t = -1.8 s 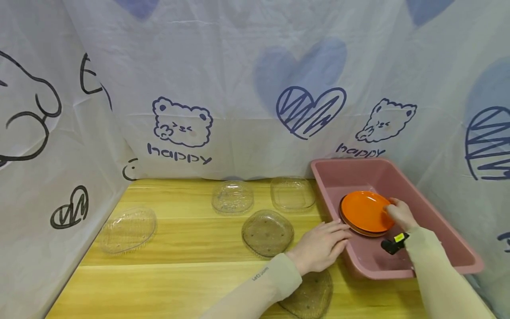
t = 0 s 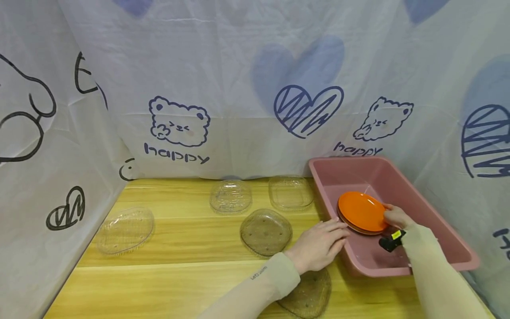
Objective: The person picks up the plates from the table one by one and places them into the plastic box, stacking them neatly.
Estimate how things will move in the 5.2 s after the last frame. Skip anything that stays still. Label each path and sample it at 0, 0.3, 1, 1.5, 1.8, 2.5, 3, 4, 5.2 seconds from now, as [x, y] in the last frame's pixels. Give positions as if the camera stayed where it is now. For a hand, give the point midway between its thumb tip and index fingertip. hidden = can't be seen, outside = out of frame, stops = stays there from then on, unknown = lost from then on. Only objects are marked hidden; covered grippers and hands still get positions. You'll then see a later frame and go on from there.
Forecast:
clear gold-rimmed square plate: [291, 192] [291, 192] [291, 192] [291, 192] [291, 192] [281, 203] [270, 215] stops
smoky translucent plate: [266, 232] [266, 232] [266, 232] [266, 232] [266, 232] [261, 242] [247, 255] [246, 259] [246, 261]

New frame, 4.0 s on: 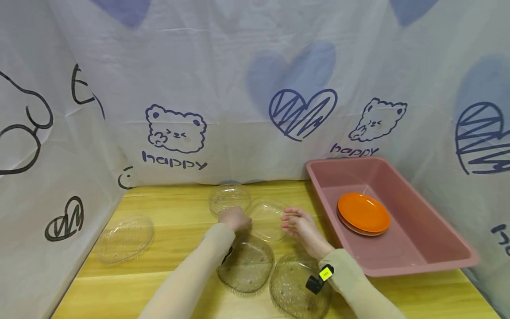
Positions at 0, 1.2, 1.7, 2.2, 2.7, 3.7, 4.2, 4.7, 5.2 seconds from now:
clear gold-rimmed square plate: [267, 221] [267, 221] [268, 216] [257, 205] [261, 202] [272, 218] [275, 218] [289, 204] [316, 189]
left hand: [245, 220] [250, 210] [247, 202] [235, 198] [237, 198] [248, 210] [250, 206] [254, 204] [280, 204]
right hand: [283, 213] [283, 215] [288, 212] [287, 210] [284, 201] [282, 209] [289, 209] [301, 199] [325, 186]

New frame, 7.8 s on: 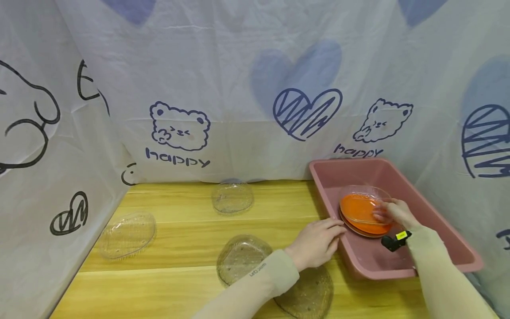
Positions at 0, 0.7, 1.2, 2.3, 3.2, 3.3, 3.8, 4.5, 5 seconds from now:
left hand: [337, 229] [336, 229] [336, 230] [333, 225] [263, 214] [256, 217] [240, 230] [235, 244] [233, 244]
right hand: [373, 199] [380, 202] [381, 205] [383, 202] [325, 177] [317, 180] [280, 200] [263, 216] [263, 218]

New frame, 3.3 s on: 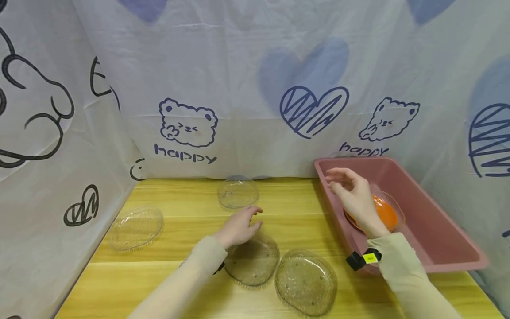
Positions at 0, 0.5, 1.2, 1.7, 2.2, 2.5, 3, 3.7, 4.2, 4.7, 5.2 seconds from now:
smoky translucent plate: [252, 259] [252, 259] [251, 258] [251, 257] [246, 254] [242, 248] [244, 245] [248, 231] [258, 210] [269, 206] [273, 209]
left hand: [262, 213] [245, 226] [241, 239] [238, 240] [235, 232] [232, 228] [235, 228] [235, 217] [243, 200] [252, 195] [255, 198]
right hand: [323, 177] [286, 196] [269, 212] [269, 214] [270, 214] [270, 214] [271, 215] [281, 208] [285, 201] stops

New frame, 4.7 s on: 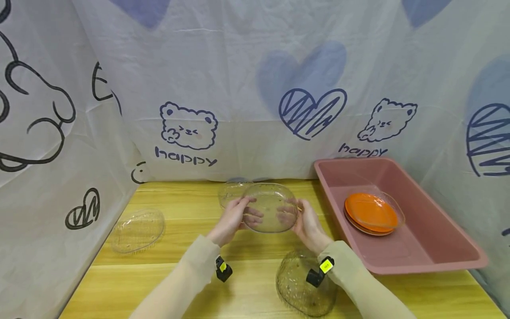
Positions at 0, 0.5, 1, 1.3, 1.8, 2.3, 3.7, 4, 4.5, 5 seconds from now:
smoky translucent plate: [269, 207] [274, 210] [277, 209] [280, 205] [303, 190] [336, 181] [366, 189] [374, 190] [377, 196] [373, 200]
left hand: [252, 197] [256, 199] [258, 198] [258, 194] [267, 191] [296, 192] [345, 228] stops
right hand: [287, 198] [286, 199] [287, 201] [291, 198] [312, 184] [342, 177] [375, 184] [383, 186] [386, 189] [384, 190]

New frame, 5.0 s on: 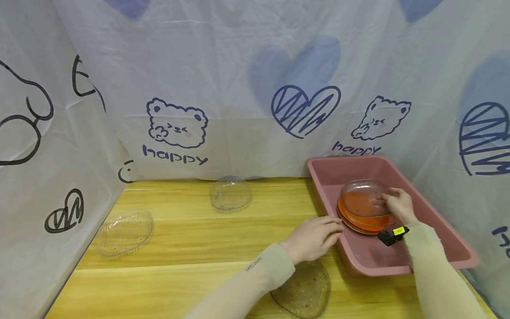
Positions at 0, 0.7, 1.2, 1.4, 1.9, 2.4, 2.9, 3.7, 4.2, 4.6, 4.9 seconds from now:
right hand: [377, 189] [378, 192] [379, 190] [380, 190] [377, 201] [380, 203] [380, 201] [379, 201] [372, 184] [349, 168] [333, 168]

